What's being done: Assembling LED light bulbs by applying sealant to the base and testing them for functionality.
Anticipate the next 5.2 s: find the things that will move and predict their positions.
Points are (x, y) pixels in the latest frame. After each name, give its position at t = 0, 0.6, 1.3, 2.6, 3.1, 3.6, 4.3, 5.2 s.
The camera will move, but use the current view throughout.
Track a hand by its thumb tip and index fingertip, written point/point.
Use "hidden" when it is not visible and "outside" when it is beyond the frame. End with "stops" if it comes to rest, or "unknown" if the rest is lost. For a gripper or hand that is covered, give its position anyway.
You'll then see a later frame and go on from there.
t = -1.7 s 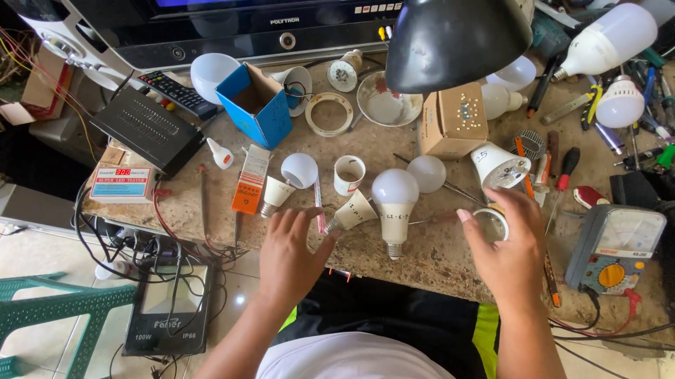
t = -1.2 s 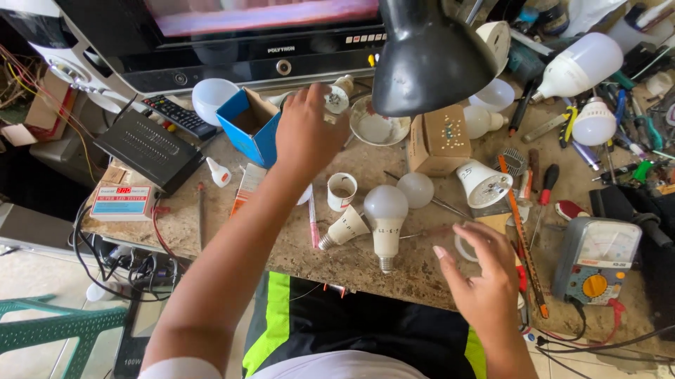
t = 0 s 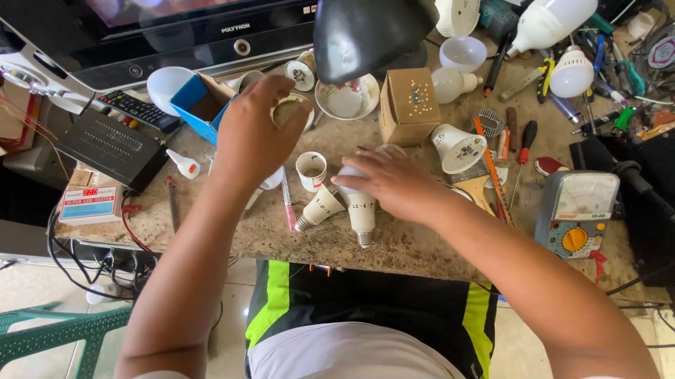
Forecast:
complete white LED bulb with handwriting: (360, 204) (384, 208) (399, 212) (394, 228) (401, 230) (394, 236) (397, 241) (411, 237)
left hand: (302, 106)/(292, 91) (363, 244)/(349, 207) (347, 224)/(348, 197) (327, 226)/(335, 206) (333, 222)/(343, 212) (335, 224)/(343, 219) (332, 221)/(337, 239) (322, 214)/(319, 219)
right hand: (386, 180)/(335, 181) (399, 244)/(380, 175) (423, 250)/(437, 188) (411, 263)/(414, 202) (431, 254)/(415, 214) (427, 261)/(422, 212) (442, 240)/(408, 229) (416, 274)/(435, 219)

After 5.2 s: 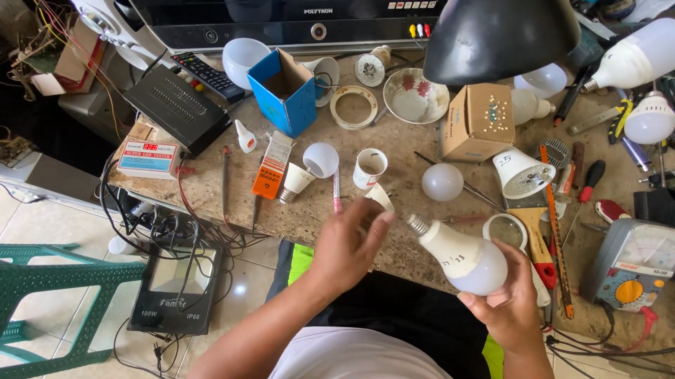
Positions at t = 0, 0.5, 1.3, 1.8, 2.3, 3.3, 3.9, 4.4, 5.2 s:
complete white LED bulb with handwriting: (462, 257) (465, 252) (477, 248) (475, 248) (513, 183) (496, 98) (497, 96) (489, 100) (500, 101)
small cream bulb base without dome: (295, 182) (303, 178) (311, 191) (315, 198) (311, 188) hidden hidden hidden hidden
black desk lamp: (500, 37) (500, 37) (500, 37) (500, 37) (500, 37) (519, 16) (512, 16) (507, 23) (506, 26)
left hand: (391, 218)/(383, 222) (320, 187)/(285, 147) (322, 203)/(278, 184) (325, 211)/(277, 197) (323, 196)/(294, 162) outside outside outside outside
right hand: (467, 297)/(494, 245) (469, 292)/(496, 240) (479, 287)/(509, 236) (479, 287)/(510, 236) (493, 214)/(543, 184) (568, 102)/(485, 67) (548, 94)/(467, 94) (544, 98)/(459, 106) (555, 97)/(468, 99)

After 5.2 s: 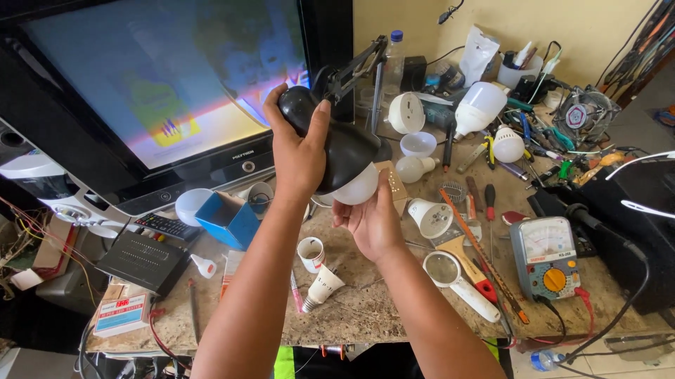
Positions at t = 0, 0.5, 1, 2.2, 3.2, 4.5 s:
complete white LED bulb with handwriting: (355, 183) (354, 183) (355, 183) (355, 190) (348, 159) (349, 202)
black desk lamp: (335, 143) (336, 145) (335, 146) (337, 145) (329, 110) (342, 146)
left hand: (324, 104)/(285, 86) (323, 105)/(284, 89) (323, 107)/(285, 89) (322, 110)/(292, 93) (311, 74)/(284, 60) (346, 123)/(308, 82)
right hand: (387, 170)/(335, 189) (383, 178)/(342, 174) (363, 188)/(356, 177) (383, 184)/(346, 183) (393, 180)/(368, 172) (367, 175)/(333, 187)

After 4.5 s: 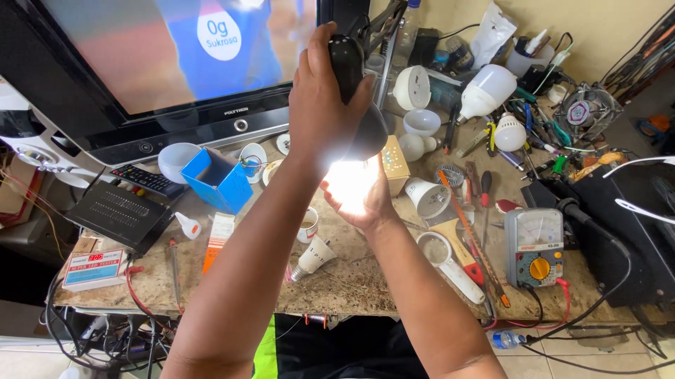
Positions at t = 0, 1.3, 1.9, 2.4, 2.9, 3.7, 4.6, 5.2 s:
left hand: (367, 83)/(332, 28) (372, 82)/(334, 30) (372, 81)/(334, 29) (371, 83)/(336, 30) (370, 85)/(334, 31) (374, 81)/(333, 30) (370, 82)/(332, 35) (377, 81)/(337, 43)
right hand: (375, 146)/(338, 155) (364, 141)/(342, 154) (358, 164)/(329, 172) (359, 178)/(329, 192) (359, 152)/(341, 163) (374, 141)/(334, 149) (359, 143)/(333, 144) (342, 172)/(338, 139)

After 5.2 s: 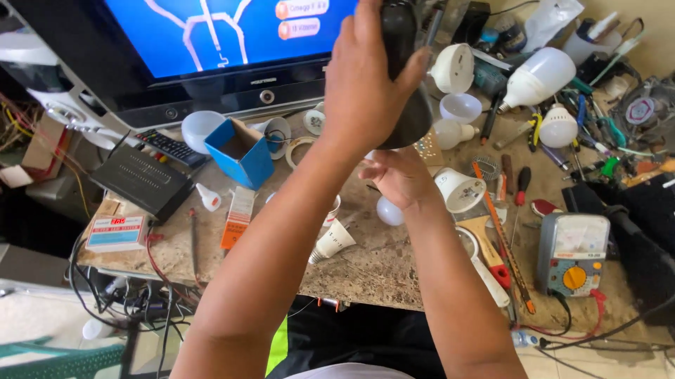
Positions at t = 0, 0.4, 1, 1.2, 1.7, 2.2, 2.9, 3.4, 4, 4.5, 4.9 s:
complete white LED bulb with handwriting: (376, 154) (379, 150) (382, 154) (378, 156) (380, 157) (409, 213) (386, 193) (522, 160) (520, 166) stops
cream bulb base with handwriting: (332, 241) (332, 241) (332, 241) (332, 241) (332, 241) (332, 241) (336, 240) (337, 243) (350, 251) (403, 275) (366, 285)
large white bulb base marked 25: (460, 191) (460, 191) (460, 191) (460, 191) (460, 191) (460, 191) (460, 191) (460, 191) (460, 191) (465, 187) (443, 187)
black desk lamp: (403, 95) (395, 95) (399, 100) (398, 98) (396, 95) (401, 97) (386, 99) stops
left hand: (424, 54)/(384, 4) (421, 51)/(389, 6) (416, 56)/(378, 13) (417, 55)/(378, 11) (417, 53)/outside (423, 53)/outside (341, 261)/(327, 240) (339, 260)/(330, 235) (348, 266)/(339, 238) (398, 292)/(394, 263) (365, 296)/(354, 278)
right hand: (372, 154)/(370, 117) (362, 150)/(378, 108) (348, 147)/(393, 105) (348, 154)/(370, 118) (362, 161)/(398, 129) (396, 243)/(436, 205) (381, 220)/(408, 177) (508, 178)/(553, 151) (509, 167)/(545, 156) (445, 197)/(486, 170) (422, 203)/(470, 180)

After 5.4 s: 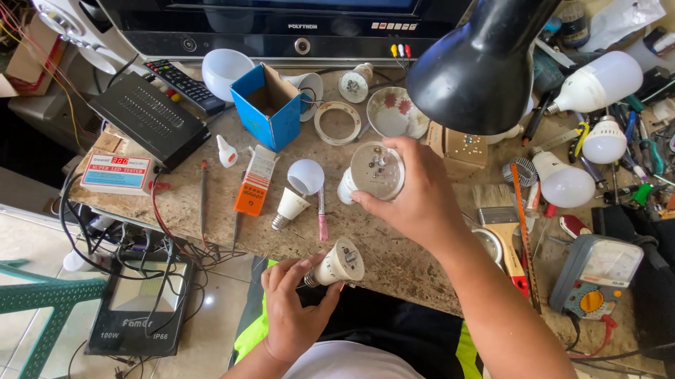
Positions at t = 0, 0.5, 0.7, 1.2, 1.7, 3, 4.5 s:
cream bulb base with handwriting: (337, 264) (314, 234) (305, 224) (326, 208) (372, 172) (370, 185) (370, 185)
large white bulb base marked 25: (376, 173) (378, 173) (366, 168) (401, 210) (406, 209) (376, 215) (403, 214)
small white paper cup: (348, 188) (350, 191) (347, 192) (372, 227) (373, 229) hidden (375, 227)
large translucent bulb dome: (525, 103) (525, 103) (525, 103) (525, 103) (525, 103) (525, 103) (456, 214)
left hand: (340, 282)/(314, 261) (315, 255)/(282, 237) (308, 246)/(265, 226) (330, 230)/(296, 199) (360, 197)/(358, 163) (387, 254)/(349, 205) (398, 239)/(380, 204)
right hand: (356, 197)/(385, 145) (361, 204)/(382, 153) (350, 199)/(372, 150) (389, 251)/(399, 188) (386, 246)/(408, 176) (540, 208)/(546, 183) (446, 253)/(505, 206)

